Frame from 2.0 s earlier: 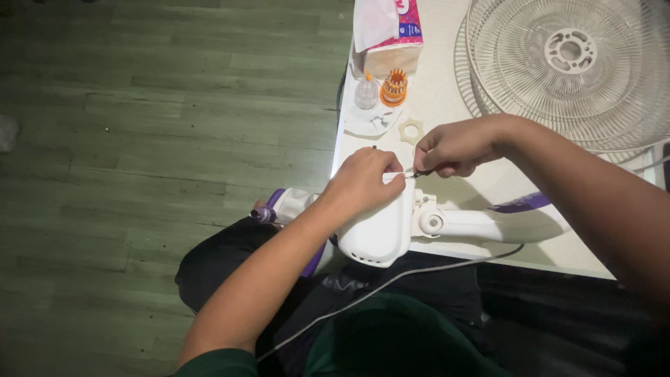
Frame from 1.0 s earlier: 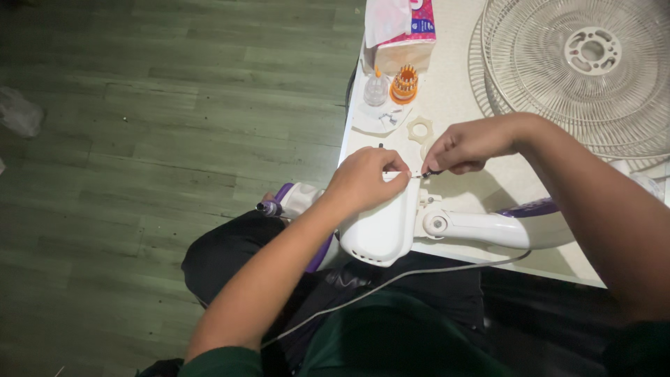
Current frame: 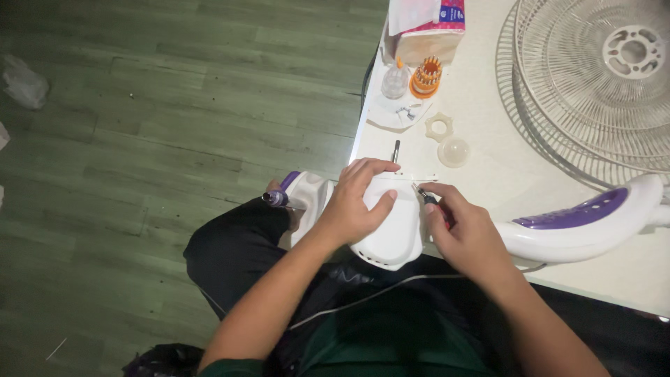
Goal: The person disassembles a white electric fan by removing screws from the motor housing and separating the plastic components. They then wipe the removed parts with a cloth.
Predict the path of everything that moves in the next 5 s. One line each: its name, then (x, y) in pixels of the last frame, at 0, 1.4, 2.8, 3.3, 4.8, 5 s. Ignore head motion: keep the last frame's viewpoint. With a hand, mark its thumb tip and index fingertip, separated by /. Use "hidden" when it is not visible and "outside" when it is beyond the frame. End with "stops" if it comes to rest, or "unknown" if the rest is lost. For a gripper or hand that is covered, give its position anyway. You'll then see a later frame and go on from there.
white electric fan body with motor housing: (392, 226) (402, 238) (404, 239) (402, 232) stops
red and black screwdriver: (435, 206) (433, 211) (434, 209) (433, 188) (441, 205) (435, 191)
left hand: (392, 195)/(395, 170) (414, 201)/(412, 182) (411, 197)/(407, 181) (415, 182)/(411, 176) (406, 179)/(408, 173) (405, 179)/(407, 173)
right hand: (430, 211)/(425, 188) (427, 218)/(433, 208) (422, 208)/(428, 198) (440, 190)/(438, 193) (428, 201)/(432, 192) (430, 196)/(433, 189)

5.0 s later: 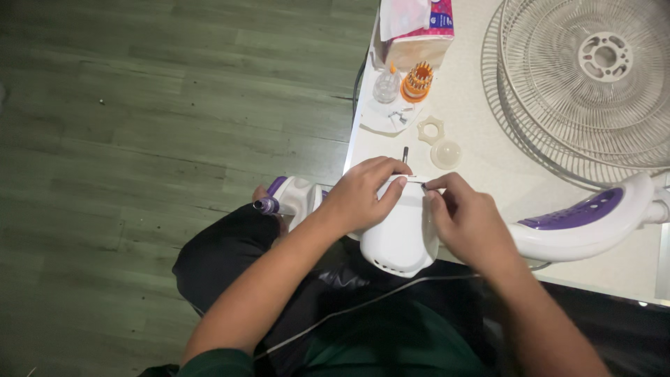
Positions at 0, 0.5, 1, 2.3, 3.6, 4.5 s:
white electric fan body with motor housing: (400, 230) (398, 231) (399, 229) (394, 226) (397, 213) (397, 213)
red and black screwdriver: (433, 191) (429, 188) (482, 193) (439, 192) (444, 227) (422, 241)
left hand: (404, 180)/(406, 174) (406, 180)/(408, 173) (402, 178)/(403, 175) (388, 203)/(364, 165) (414, 231)/(411, 223) (384, 235)/(384, 228)
right hand: (429, 196)/(431, 189) (428, 188)/(431, 186) (484, 197)/(470, 180) (418, 207)/(430, 188) (421, 230)/(424, 221) (409, 250)/(410, 231)

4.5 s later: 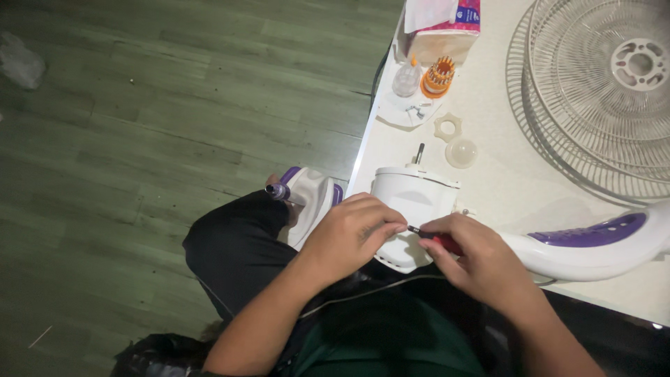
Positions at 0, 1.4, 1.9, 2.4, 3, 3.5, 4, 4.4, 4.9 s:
white electric fan body with motor housing: (412, 212) (409, 217) (408, 219) (405, 215) (419, 198) (432, 194) stops
red and black screwdriver: (438, 240) (368, 212) hidden hidden hidden hidden hidden hidden hidden
left hand: (399, 231)/(400, 224) (407, 239)/(372, 211) (400, 247)/(366, 218) (393, 258)/(371, 175) (403, 241)/(397, 154) (397, 234)/(378, 194) (389, 232)/(366, 202) (388, 232)/(366, 202) (390, 235)/(382, 195)
right hand: (423, 248)/(426, 229) (435, 179)/(433, 171) (432, 188)/(431, 177) (439, 214)/(436, 193) (457, 211)/(456, 195) (444, 243)/(488, 223) (453, 251)/(500, 202) (453, 242)/(489, 194) (458, 242)/(492, 190)

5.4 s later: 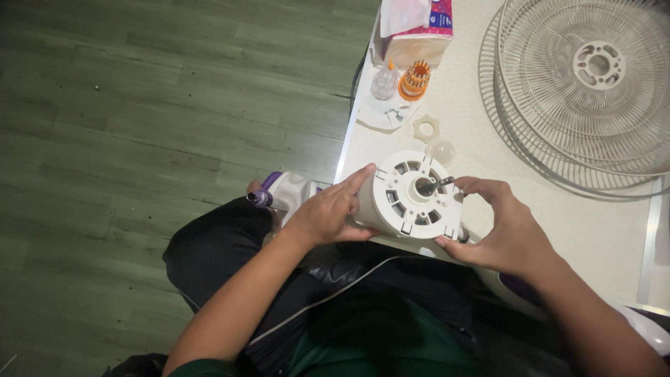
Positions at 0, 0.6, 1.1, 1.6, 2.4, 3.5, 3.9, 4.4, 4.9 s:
white electric fan body with motor housing: (410, 197) (412, 194) (411, 204) (410, 198) (402, 162) (409, 170) (414, 174) (413, 175) (404, 167)
left hand: (370, 233)/(353, 201) (393, 245)/(353, 195) (394, 248)/(354, 217) (395, 240)/(354, 213) (379, 196)/(345, 179) (394, 199)/(350, 184) (406, 203)/(374, 170) (407, 210)/(370, 185) (402, 205)/(353, 164)
right hand: (441, 243)/(470, 189) (438, 240)/(463, 165) (432, 253)/(455, 172) (433, 246)/(461, 170) (413, 217)/(449, 136) (421, 223)/(444, 145) (434, 214)/(444, 161) (443, 219)/(438, 160) (439, 208)/(431, 150)

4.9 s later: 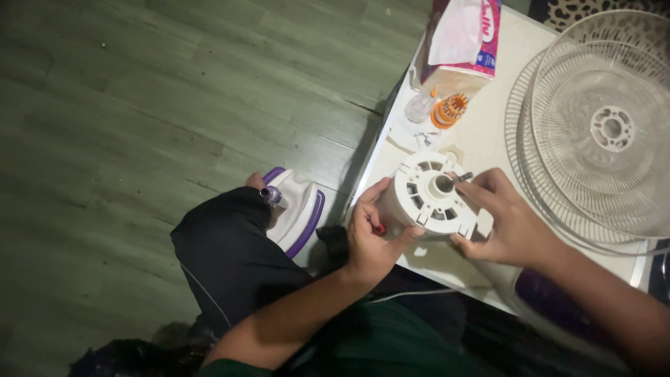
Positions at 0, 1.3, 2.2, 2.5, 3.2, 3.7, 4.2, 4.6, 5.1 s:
white electric fan body with motor housing: (430, 197) (448, 212) (445, 216) (439, 219) (439, 222) (437, 223) (449, 231) (452, 232) (447, 238)
red and black screwdriver: (377, 227) hidden hidden hidden (396, 210) (394, 212) (397, 215) (399, 214) (404, 218)
left hand: (424, 234)/(381, 184) (431, 247)/(413, 184) (430, 249)/(412, 195) (395, 196)/(402, 184) (408, 221)/(422, 205) (412, 220)/(424, 206) (414, 221)/(425, 208) (411, 221)/(420, 204) (403, 225)/(418, 209)
right hand: (457, 243)/(458, 186) (486, 263)/(496, 206) (436, 252)/(454, 215) (436, 257)/(455, 219) (442, 254)/(454, 219) (440, 257)/(452, 219) (447, 288)/(530, 219) (453, 277)/(502, 208) (457, 289)/(490, 217)

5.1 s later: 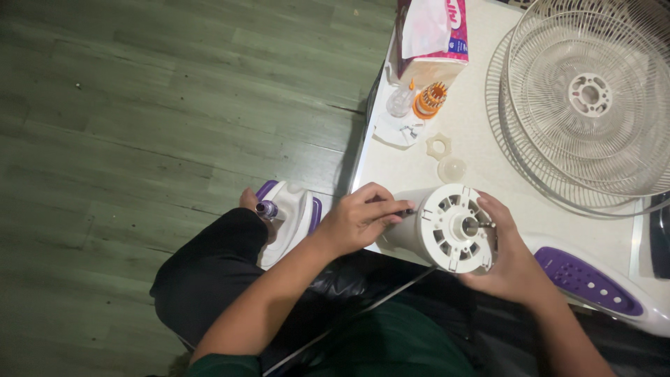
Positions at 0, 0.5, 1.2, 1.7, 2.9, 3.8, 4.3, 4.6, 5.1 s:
red and black screwdriver: (400, 214) (390, 211) (387, 213) (388, 210) (390, 210) (380, 217) (466, 239) (479, 250) (575, 186)
left hand: (400, 221)/(412, 204) (399, 214)/(402, 200) (403, 217)/(400, 205) (401, 213)/(396, 203) (402, 218)/(397, 200) (391, 222)/(379, 198) (456, 251)/(461, 241) (481, 270)/(498, 253) (459, 275)/(403, 187)
right hand: (461, 273)/(482, 199) (451, 265)/(482, 197) (453, 271)/(474, 197) (447, 269)/(465, 199) (441, 265)/(458, 201) (453, 283)/(487, 205) (506, 283)/(525, 225) (479, 257)/(474, 245) (613, 177)/(597, 187)

